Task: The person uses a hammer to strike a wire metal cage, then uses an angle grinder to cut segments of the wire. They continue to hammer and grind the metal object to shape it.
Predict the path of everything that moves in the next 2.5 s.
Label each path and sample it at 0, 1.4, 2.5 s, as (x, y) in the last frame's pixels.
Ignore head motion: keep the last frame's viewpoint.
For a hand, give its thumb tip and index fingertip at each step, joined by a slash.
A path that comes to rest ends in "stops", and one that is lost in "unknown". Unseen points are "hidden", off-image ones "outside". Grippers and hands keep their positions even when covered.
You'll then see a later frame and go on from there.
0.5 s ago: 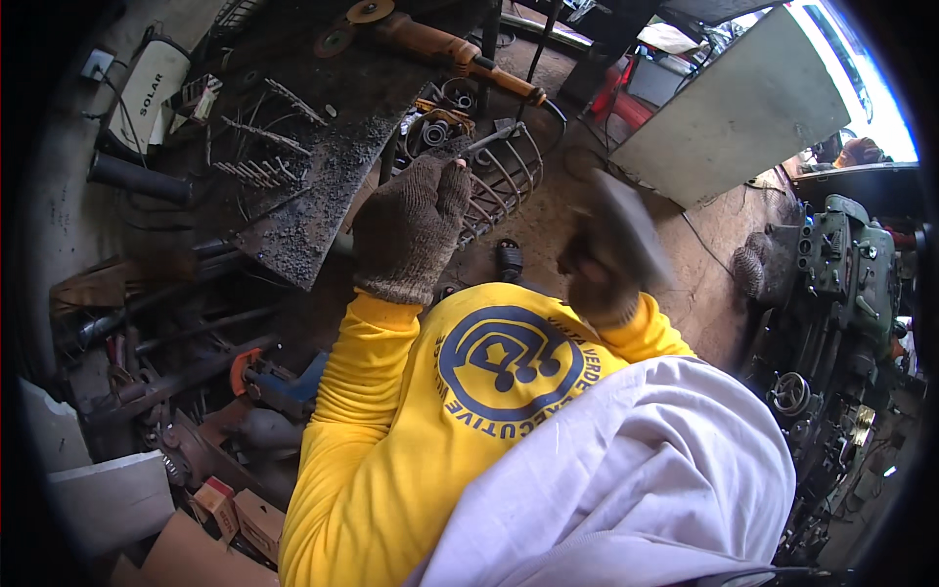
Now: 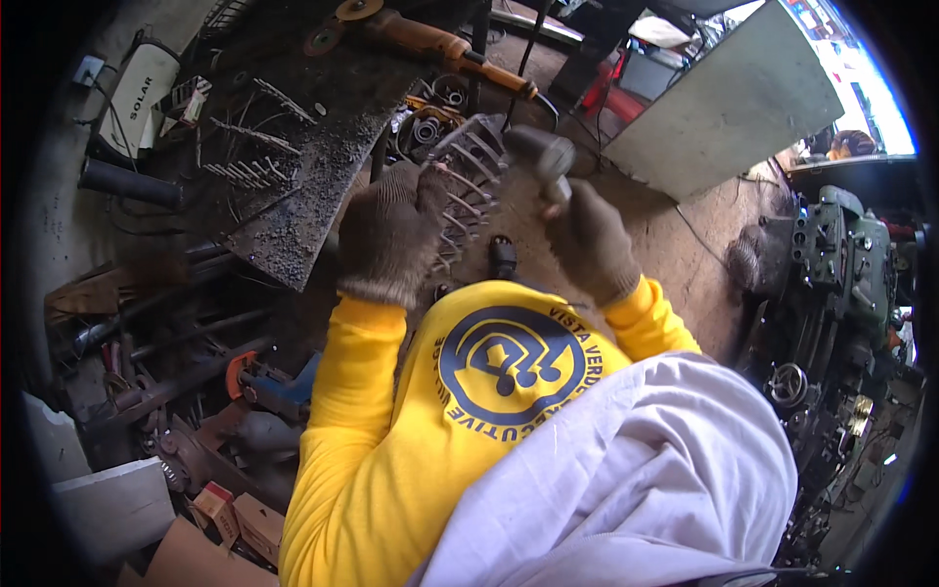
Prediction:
metal hammer: (546, 158) (530, 186) (596, 154)
left hand: (445, 174)/(423, 195) (454, 167)/(439, 170) (421, 180)/(418, 188)
right hand: (557, 217)/(557, 190) (529, 236)/(543, 204) (571, 202)/(568, 182)

